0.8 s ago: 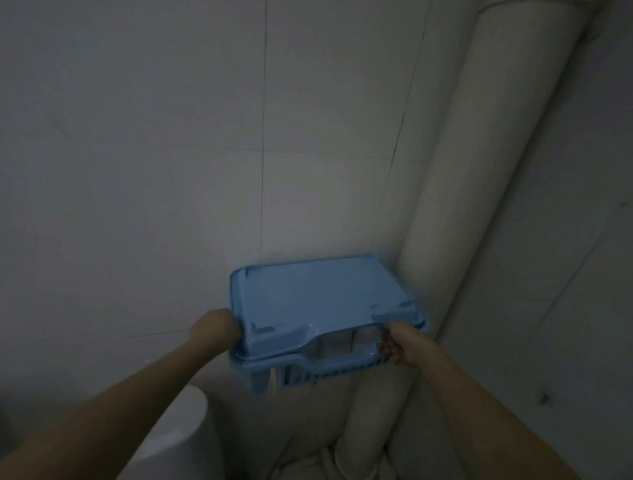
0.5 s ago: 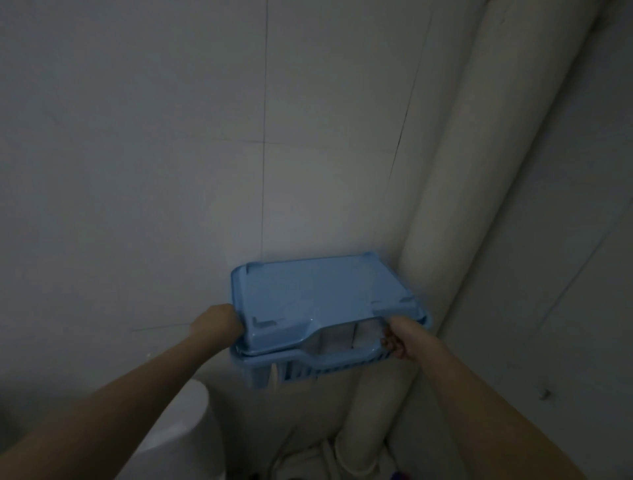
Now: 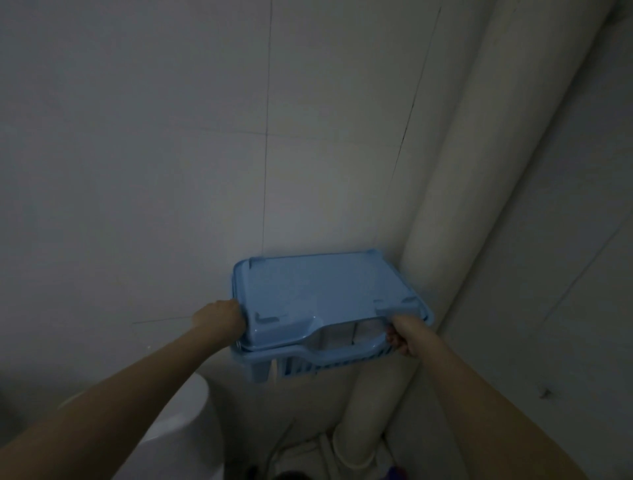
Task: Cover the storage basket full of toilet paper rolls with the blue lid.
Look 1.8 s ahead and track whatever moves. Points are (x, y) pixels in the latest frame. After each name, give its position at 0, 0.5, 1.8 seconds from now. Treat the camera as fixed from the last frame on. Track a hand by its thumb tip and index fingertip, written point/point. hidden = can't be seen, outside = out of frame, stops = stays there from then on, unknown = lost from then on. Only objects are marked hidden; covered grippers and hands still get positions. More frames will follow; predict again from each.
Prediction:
blue plastic lid: (322, 290) (320, 290) (301, 297)
left hand: (236, 311)/(230, 309) (234, 317)/(227, 320) (214, 278)/(208, 273)
right hand: (394, 322)/(390, 329) (389, 321)/(387, 329) (353, 257)/(350, 277)

